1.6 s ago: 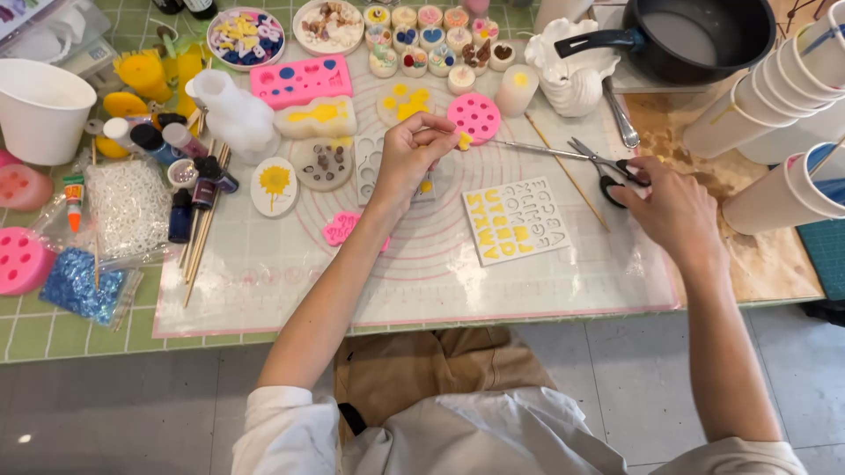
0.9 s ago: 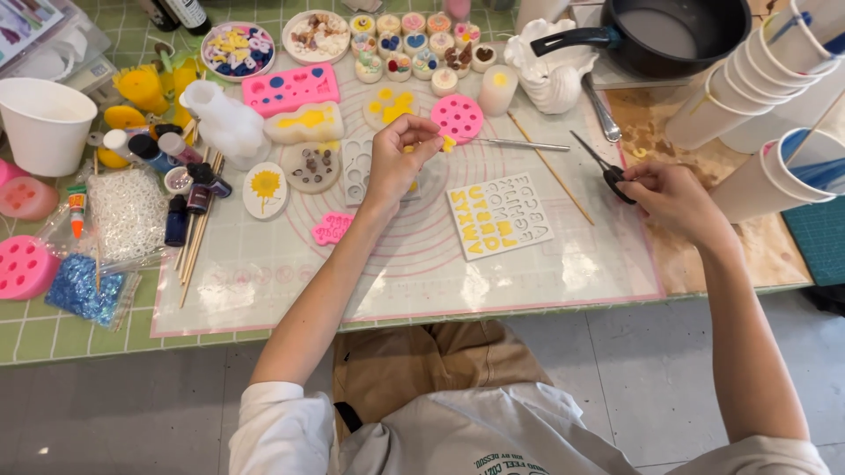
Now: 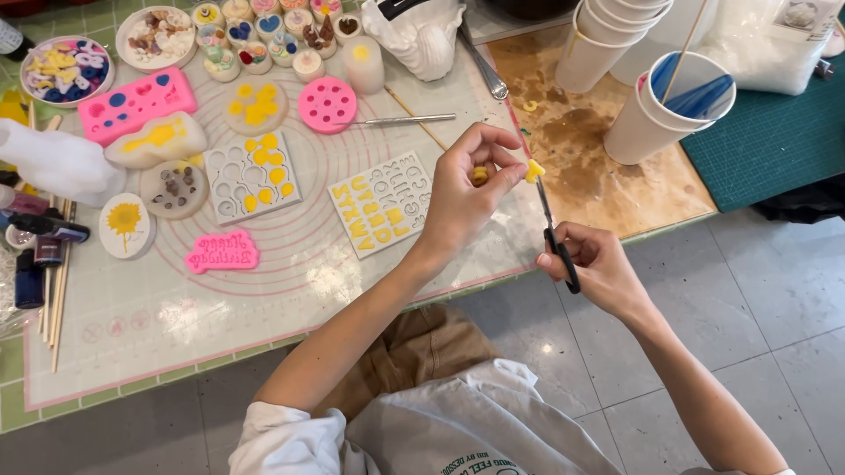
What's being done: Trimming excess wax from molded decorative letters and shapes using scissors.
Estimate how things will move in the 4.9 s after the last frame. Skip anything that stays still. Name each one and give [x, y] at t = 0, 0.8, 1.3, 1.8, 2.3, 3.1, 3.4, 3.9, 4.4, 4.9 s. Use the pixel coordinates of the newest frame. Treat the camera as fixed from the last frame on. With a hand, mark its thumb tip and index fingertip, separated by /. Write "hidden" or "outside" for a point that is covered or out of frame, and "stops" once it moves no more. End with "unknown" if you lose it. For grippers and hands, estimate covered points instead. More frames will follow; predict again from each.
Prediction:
black-handled scissors: [554, 240] [569, 232] [574, 220] [586, 215] [588, 218] [586, 223] [636, 153] [613, 146] [612, 149] [567, 202]
yellow wax letter: [533, 170] [531, 167] [538, 151] [534, 140] [543, 159] [538, 154] [552, 151] [561, 175] [553, 163] [570, 140]
left hand: [523, 168]/[516, 149] [523, 164]/[517, 141] [523, 157]/[528, 153] [523, 140]/[526, 144] [530, 155]/[531, 160] [525, 151]/[527, 158] [536, 153]/[540, 156] [561, 166]/[558, 174] [542, 164]/[544, 167] [558, 141]/[562, 147]
right hand: [539, 259]/[551, 260] [553, 255]/[587, 263] [554, 240]/[596, 253] [568, 237]/[598, 243] [571, 243]/[613, 249] [571, 246]/[620, 255] [577, 184]/[596, 181] [564, 190]/[585, 179] [585, 166]/[579, 177] [547, 210]/[543, 222]

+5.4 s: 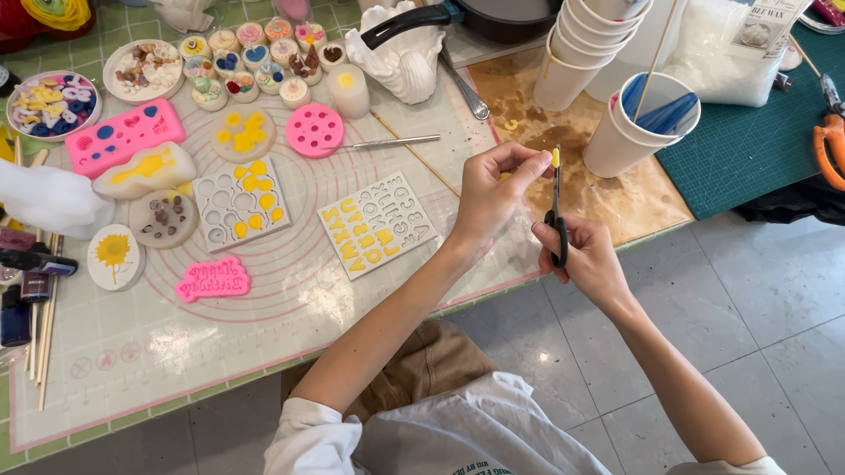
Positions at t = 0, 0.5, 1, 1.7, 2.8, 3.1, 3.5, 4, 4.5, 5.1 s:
black-handled scissors: [557, 218] [573, 214] [570, 232] [572, 233] [577, 232] [576, 233] [572, 228] [566, 219] [556, 208] [553, 205]
yellow wax letter: [554, 157] [545, 151] [546, 161] [542, 167] [535, 177] [532, 179] [531, 168] [529, 159] [537, 160] [358, 133]
left hand: [544, 158]/[548, 165] [534, 154]/[535, 154] [534, 164]/[535, 165] [531, 167]/[531, 169] [526, 173]/[523, 178] [524, 175]/[522, 181] [523, 166]/[520, 170] [515, 158]/[517, 159] [526, 165]/[523, 167] [347, 130]/[357, 117]
right hand: [539, 226]/[541, 247] [568, 220]/[560, 245] [559, 247]/[569, 263] [561, 252]/[579, 272] [572, 255]/[590, 268] [569, 255]/[591, 270] [570, 246]/[605, 264] [554, 240]/[580, 254] [552, 225]/[576, 207] [569, 202]/[591, 202]

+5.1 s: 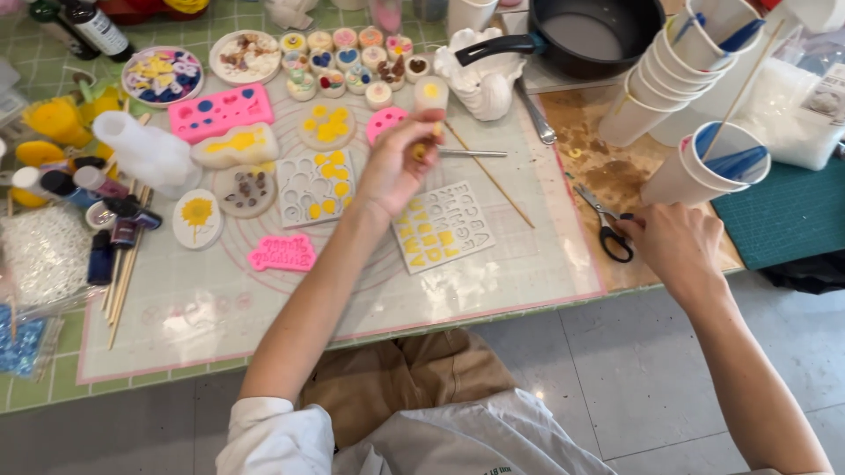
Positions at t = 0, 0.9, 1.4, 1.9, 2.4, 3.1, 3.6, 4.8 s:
black-handled scissors: [607, 224] [609, 222] [609, 222] [609, 222] [609, 222] [609, 222] [609, 222] [593, 200]
grey alphabet silicone mold: [442, 226] [442, 226] [447, 239] [449, 227] [437, 198] [447, 193] [441, 195] [438, 208]
yellow wax letter: hidden hidden hidden hidden hidden hidden [415, 170] [440, 179]
left hand: [428, 126]/[439, 115] [181, 88]/[185, 85] [167, 67]/[159, 56] [178, 18]/[185, 12] [405, 196]/[410, 182] [434, 175]/[432, 157] [414, 166]/[418, 158] [429, 174]/[427, 157]
right hand: [620, 226]/[642, 230] [472, 225]/[470, 202] [483, 228]/[475, 199] [495, 218]/[480, 192] [470, 191]/[458, 165] [467, 175]/[454, 170] [457, 184]/[457, 139] [592, 214]/[601, 212]

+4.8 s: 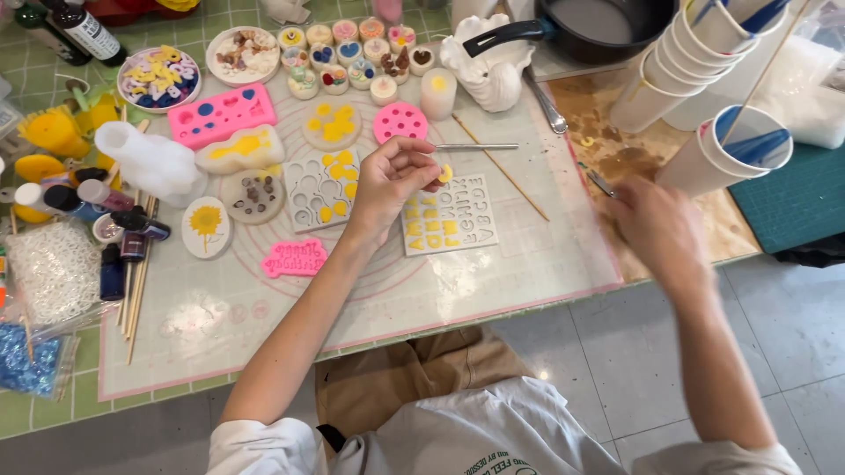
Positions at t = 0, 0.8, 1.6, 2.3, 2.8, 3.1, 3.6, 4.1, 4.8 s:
black-handled scissors: [603, 186] [599, 209] [604, 217] [603, 222] [601, 227] [608, 211] [633, 169] [597, 211] [591, 219]
yellow wax letter: [445, 173] [583, 161] [597, 168] [595, 169] [587, 172] [589, 166] [598, 182] [588, 165] [587, 163]
left hand: [433, 169]/[430, 151] [572, 154]/[567, 131] [590, 158]/[584, 141] [588, 159]/[582, 142] [583, 165]/[577, 148] [580, 163]/[577, 150] [586, 180]/[597, 167] [577, 165]/[582, 160] [573, 160]/[582, 158]
right hand: [603, 201]/[612, 198] [601, 219]/[583, 224] [594, 225]/[589, 236] [593, 230]/[590, 241] [591, 231]/[594, 255] [601, 216]/[597, 241] [613, 180]/[607, 199] [595, 217]/[582, 230] [581, 227]/[582, 242]

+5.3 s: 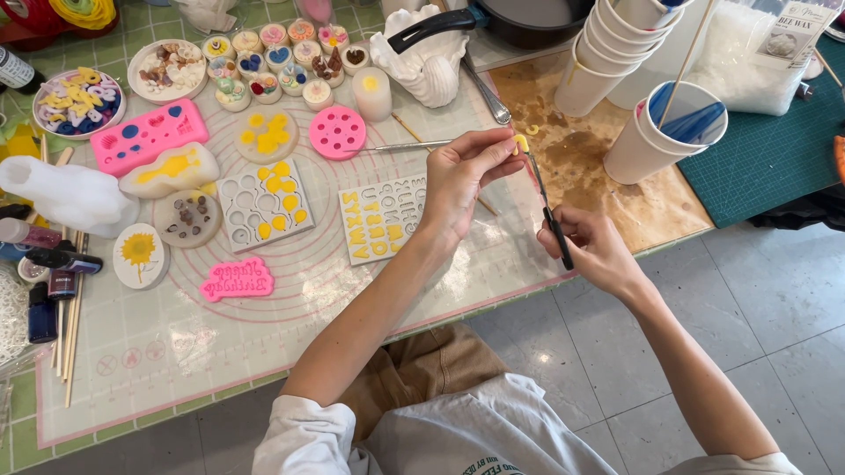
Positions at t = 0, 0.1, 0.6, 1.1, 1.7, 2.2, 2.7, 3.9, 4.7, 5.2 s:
black-handled scissors: [551, 216] [547, 218] [545, 214] [542, 212] [547, 210] [540, 207] [492, 201] [500, 188] [492, 206] [492, 205]
grey alphabet silicone mold: [385, 219] [385, 219] [385, 219] [385, 219] [385, 219] [385, 219] [385, 219] [385, 219] [437, 225] [428, 227]
yellow wax letter: hidden hidden hidden hidden hidden hidden hidden hidden [417, 229] [395, 214]
left hand: [504, 144]/[512, 133] [508, 144]/[513, 133] [513, 148]/[515, 139] [513, 148]/[515, 139] [500, 146]/[504, 138] [335, 73]/[333, 55] [72, 74]/[51, 75] [395, 197]/[405, 177] [424, 233]/[414, 226] [398, 212]/[390, 205]
right hand: [540, 231]/[546, 241] [533, 234]/[544, 244] [532, 229]/[540, 241] [530, 225]/[539, 246] [536, 224]/[563, 243] [528, 224]/[542, 237] [486, 221]/[497, 229] [458, 213]/[485, 182] [442, 238]/[463, 202] [465, 232]/[480, 208]

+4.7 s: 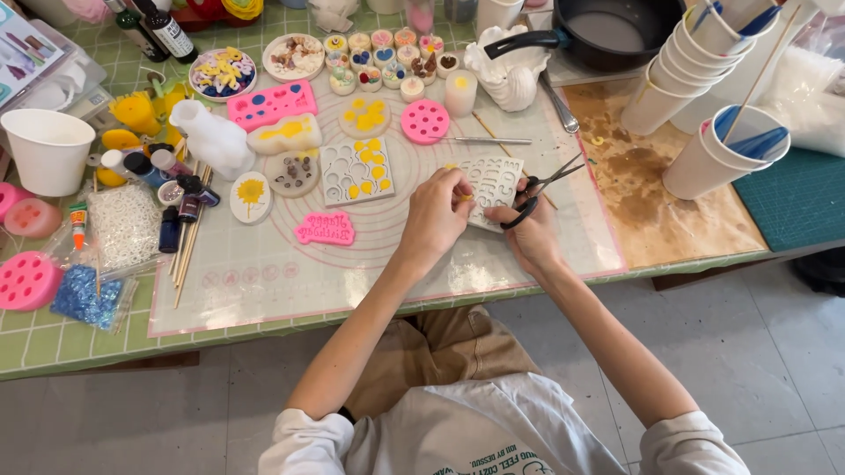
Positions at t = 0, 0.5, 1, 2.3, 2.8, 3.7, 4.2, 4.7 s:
black-handled scissors: [536, 190] [536, 190] [551, 216] [559, 213] [561, 212] [563, 214] [558, 212] [643, 175]
grey alphabet silicone mold: [486, 191] [479, 196] [483, 174] stops
yellow wax letter: [467, 198] [449, 187] [535, 138] [543, 150] [544, 148] [537, 156] [533, 150] [569, 155]
left hand: [472, 203]/[465, 195] [452, 186]/[446, 179] [526, 130]/[521, 117] [537, 142]/[532, 133] [535, 144]/[529, 137] [529, 150]/[524, 144] [527, 144]/[522, 142] [561, 150]/[559, 142]
right hand: [487, 213]/[510, 185] [508, 211]/[525, 193] [536, 228]/[543, 239] [537, 226]/[564, 249] [538, 223]/[568, 249] [542, 230]/[571, 243] [541, 230]/[575, 241] [592, 190]/[603, 194]

